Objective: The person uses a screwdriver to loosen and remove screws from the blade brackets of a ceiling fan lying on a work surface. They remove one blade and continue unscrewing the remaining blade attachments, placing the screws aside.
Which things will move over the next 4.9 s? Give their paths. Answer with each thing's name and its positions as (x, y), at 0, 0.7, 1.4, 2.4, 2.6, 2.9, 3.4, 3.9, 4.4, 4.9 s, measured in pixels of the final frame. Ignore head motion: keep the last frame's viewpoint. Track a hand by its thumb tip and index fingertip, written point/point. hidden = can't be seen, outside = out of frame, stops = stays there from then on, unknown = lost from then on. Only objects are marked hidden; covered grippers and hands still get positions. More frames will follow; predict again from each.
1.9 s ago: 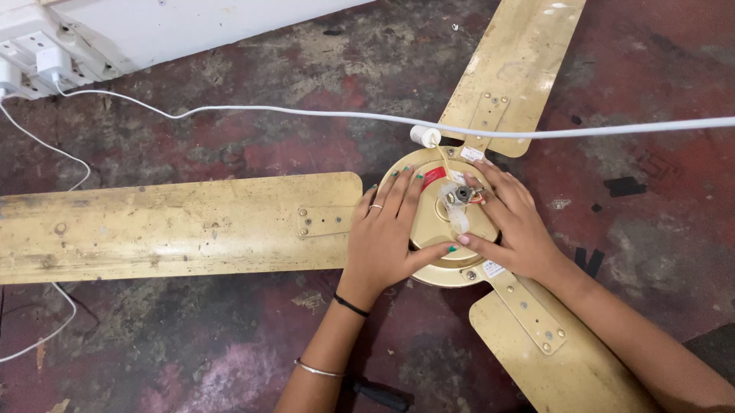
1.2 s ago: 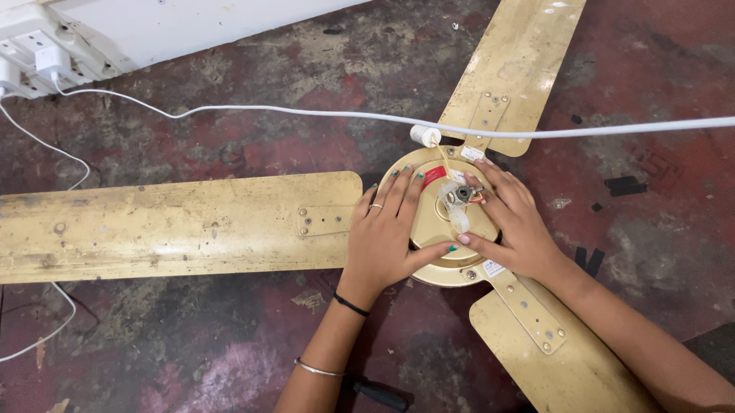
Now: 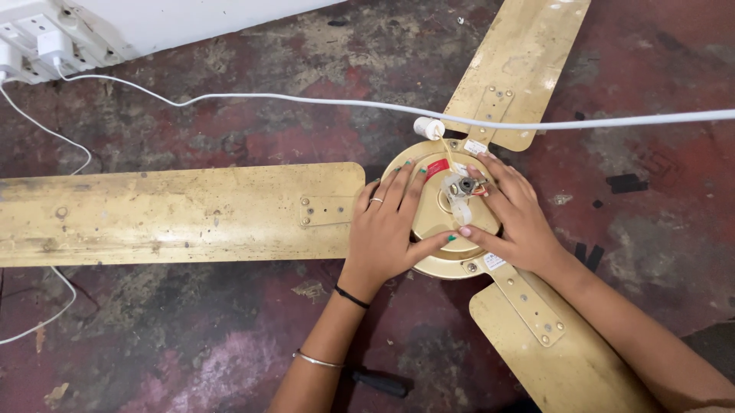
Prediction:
black-handled screwdriver: (374, 381) (374, 381) (420, 304) (456, 218) (451, 222) (444, 225) (435, 229) (432, 222) (418, 216) (443, 205)
left hand: (452, 233)/(420, 170) outside/(385, 305) (411, 317)/(411, 293) (377, 307)/(363, 291) (369, 321)/(353, 309) (364, 334)/(345, 330) (372, 325)/(352, 327) (400, 262)/(382, 273) (401, 235)/(401, 212) (404, 237)/(404, 216)
right hand: (461, 231)/(470, 172) (464, 229)/(472, 180) (478, 227)/(492, 186) (473, 232)/(481, 189) (466, 233)/(473, 189) (452, 236)/(459, 194) (447, 239)/(454, 197) (449, 233)/(456, 191) (423, 224)/(415, 184) (443, 205)/(456, 169)

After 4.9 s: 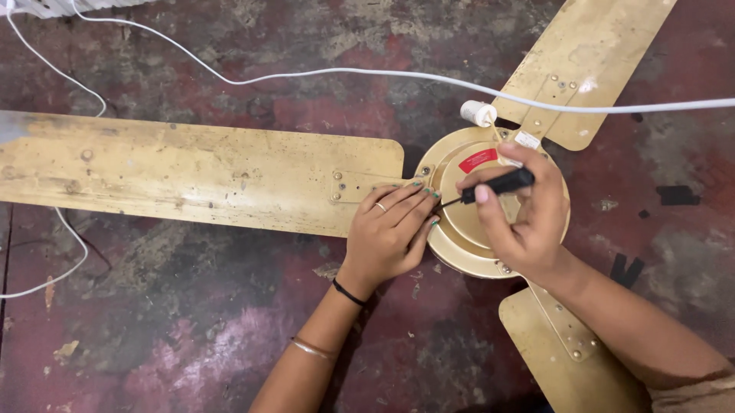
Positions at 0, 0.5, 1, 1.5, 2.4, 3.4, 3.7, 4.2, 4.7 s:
black-handled screwdriver: (489, 187) (490, 209) (492, 204) (502, 177) (481, 188) (462, 202) (472, 198) (472, 195) (466, 203)
right hand: (481, 187)/(504, 149) (469, 205)/(503, 177) (473, 200)/(508, 164) (487, 173)/(551, 124) (480, 189)/(509, 147) (482, 205)/(476, 177) (475, 198)/(494, 176) (484, 203)/(481, 162) (474, 211)/(481, 174)

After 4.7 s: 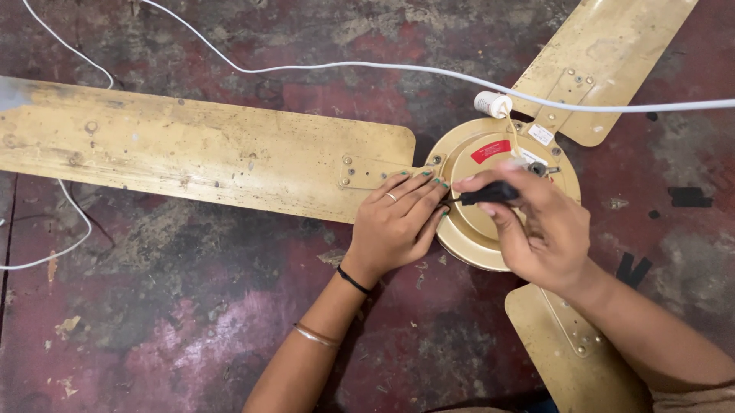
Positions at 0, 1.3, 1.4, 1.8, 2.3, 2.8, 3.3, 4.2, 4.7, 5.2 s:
black-handled screwdriver: (482, 195) (492, 187) (495, 182) (488, 191) (488, 201) (489, 187) (508, 183) (480, 194) (493, 180) (477, 180)
right hand: (489, 204)/(500, 165) (495, 190)/(514, 148) (498, 184)/(519, 137) (491, 193)/(510, 158) (485, 199)/(507, 176) (479, 203)/(511, 166) (499, 184)/(544, 145) (485, 196)/(499, 167) (484, 186)/(507, 158) (485, 180)/(488, 147)

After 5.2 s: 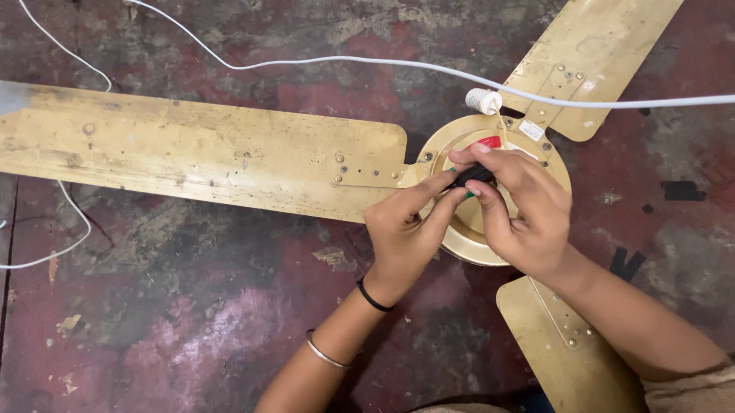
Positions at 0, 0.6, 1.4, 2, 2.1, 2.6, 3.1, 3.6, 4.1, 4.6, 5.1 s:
black-handled screwdriver: (469, 178) (471, 176) (482, 172) (471, 184) (472, 187) (476, 184) (475, 183) (488, 169) (497, 162) (496, 152) (494, 165)
left hand: (459, 189)/(451, 167) (441, 207)/(432, 178) stops
right hand: (476, 178)/(477, 144) (477, 176)/(484, 139) (476, 171)/(505, 135) (483, 190)/(496, 160) (472, 192)/(496, 163) (482, 190)/(506, 160) (496, 188)/(506, 153) (503, 170)/(517, 135) (496, 167)/(539, 125) (496, 153)/(537, 114) (484, 174)/(530, 129)

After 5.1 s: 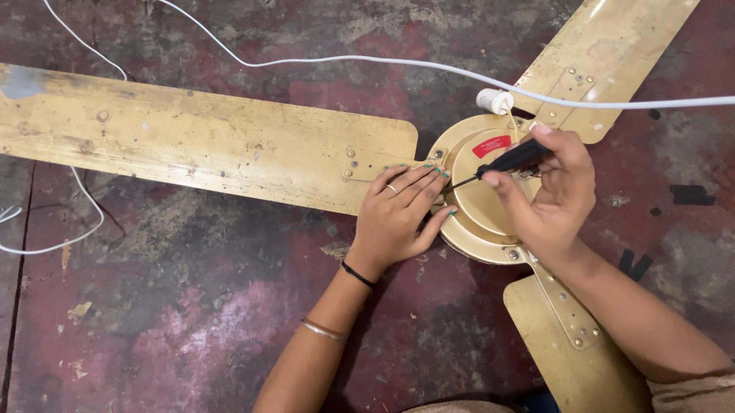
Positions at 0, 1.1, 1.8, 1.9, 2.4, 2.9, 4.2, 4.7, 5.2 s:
black-handled screwdriver: (504, 163) (496, 174) (498, 183) (501, 177) (498, 171) (497, 158) (501, 176) (495, 169) (500, 163)
left hand: (450, 206)/(443, 176) (438, 199)/(434, 186) stops
right hand: (494, 172)/(542, 127) (510, 174)/(529, 144) (503, 184)/(532, 133) (504, 178)/(537, 124) (478, 183)/(530, 131) (490, 175)/(544, 113) (510, 174)/(541, 139) (492, 187)/(529, 134) (505, 171)/(538, 127)

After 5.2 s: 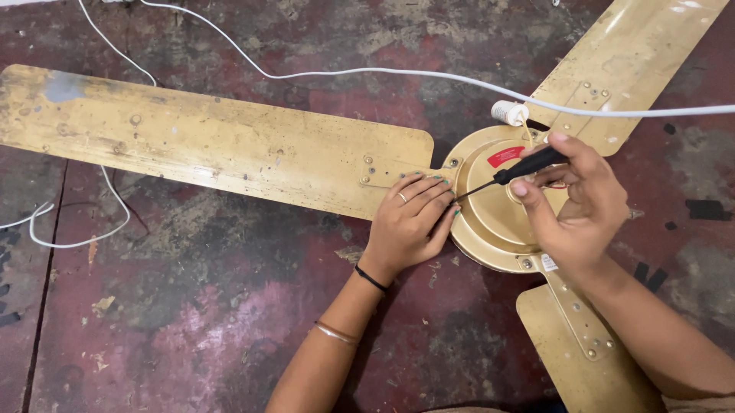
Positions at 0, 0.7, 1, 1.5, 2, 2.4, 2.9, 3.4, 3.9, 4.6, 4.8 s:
right hand: (521, 179)/(556, 137) (525, 172)/(569, 135) (518, 191)/(558, 143) (532, 176)/(566, 137) (536, 173)/(570, 140) (522, 177)/(559, 143) (522, 179)/(555, 146) (522, 181)/(551, 145) (526, 181)/(558, 138) (536, 167)/(566, 130) (542, 170)/(570, 123)

